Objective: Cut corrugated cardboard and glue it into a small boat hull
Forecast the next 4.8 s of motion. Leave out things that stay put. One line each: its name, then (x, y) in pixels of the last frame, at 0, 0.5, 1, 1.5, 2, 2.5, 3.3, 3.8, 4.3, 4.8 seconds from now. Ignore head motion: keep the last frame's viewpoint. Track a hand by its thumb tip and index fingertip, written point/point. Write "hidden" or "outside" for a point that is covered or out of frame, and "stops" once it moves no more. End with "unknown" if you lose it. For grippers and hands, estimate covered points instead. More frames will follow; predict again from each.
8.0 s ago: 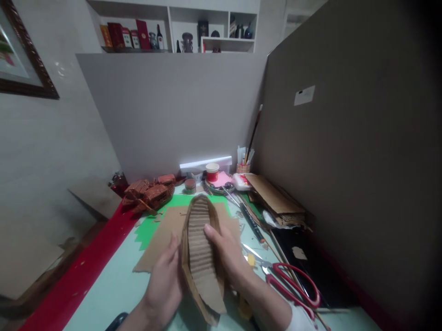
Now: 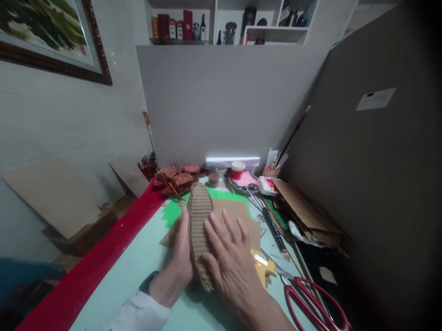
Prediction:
corrugated cardboard boat hull: (200, 234) (200, 235) (201, 230) (195, 210) (206, 278) (215, 285) (216, 281) (219, 284) (221, 289) (216, 280)
right hand: (208, 249)/(204, 222) (205, 249)/(204, 223) (211, 245)/(206, 220) (223, 228)/(218, 222) (248, 235)/(239, 230) (230, 238)/(229, 229) (236, 232)/(229, 226) (232, 241)/(227, 242) (236, 241)/(227, 236) (234, 244)/(224, 242)

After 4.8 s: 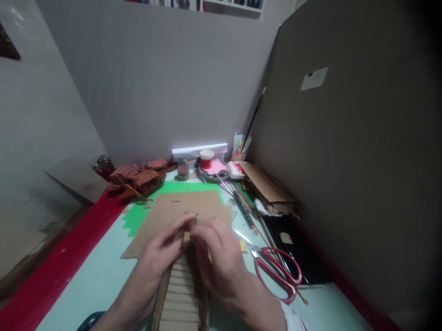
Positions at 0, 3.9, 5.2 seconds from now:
corrugated cardboard boat hull: (182, 285) (159, 283) (161, 289)
left hand: (193, 233)/(193, 218) (172, 246)/(165, 247) (170, 249)/(167, 246)

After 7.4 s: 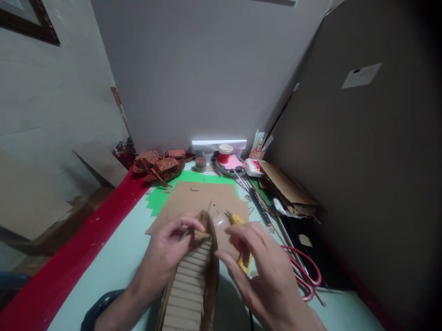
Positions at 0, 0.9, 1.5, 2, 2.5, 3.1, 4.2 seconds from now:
corrugated cardboard boat hull: (190, 280) (202, 274) (203, 278) (199, 287) (200, 293) (203, 283) (214, 305)
left hand: (203, 232)/(202, 234) (215, 237)/(213, 219) (213, 237)/(213, 223) (211, 242)/(212, 229) (215, 242)/(214, 231) (204, 228)/(201, 221) (206, 224)/(202, 223)
right hand: (224, 249)/(224, 238) (222, 231)/(218, 236) (226, 231)/(223, 221) (211, 233)/(207, 227) (215, 231)/(210, 225) (210, 235)/(207, 248) (208, 233)/(212, 249)

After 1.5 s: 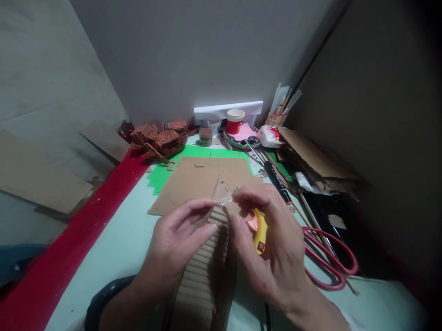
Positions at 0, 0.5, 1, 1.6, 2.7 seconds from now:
corrugated cardboard boat hull: (206, 274) (201, 284) (203, 290) (207, 278) (222, 301)
left hand: (219, 222)/(218, 206) (217, 228)/(218, 213) (222, 228)/(221, 214) (206, 213)/(203, 204) (210, 206)/(205, 205)
right hand: (235, 217)/(231, 205) (216, 218)/(210, 211) (221, 214)/(214, 208) (215, 220)/(212, 235) (213, 217)/(218, 234)

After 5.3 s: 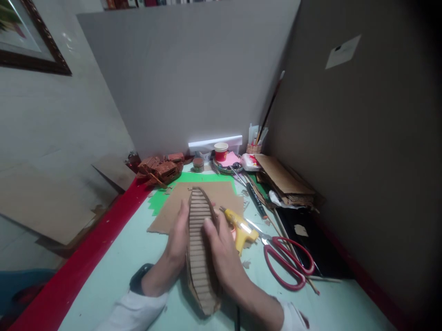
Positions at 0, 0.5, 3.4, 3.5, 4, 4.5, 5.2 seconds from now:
corrugated cardboard boat hull: (202, 250) (209, 239) (235, 222) (226, 231) (222, 241) (197, 227) (195, 217)
left hand: (187, 199)/(206, 199) (198, 213)/(203, 206) (218, 235)/(225, 223) (215, 234)/(223, 221) (210, 228)/(215, 216) (186, 215)/(191, 209) (100, 187)/(123, 183)
right hand: (207, 217)/(203, 206) (224, 206)/(209, 206) (228, 203)/(230, 200) (226, 203)/(227, 201) (232, 199)/(231, 197) (222, 203)/(225, 193) (222, 204)/(221, 200)

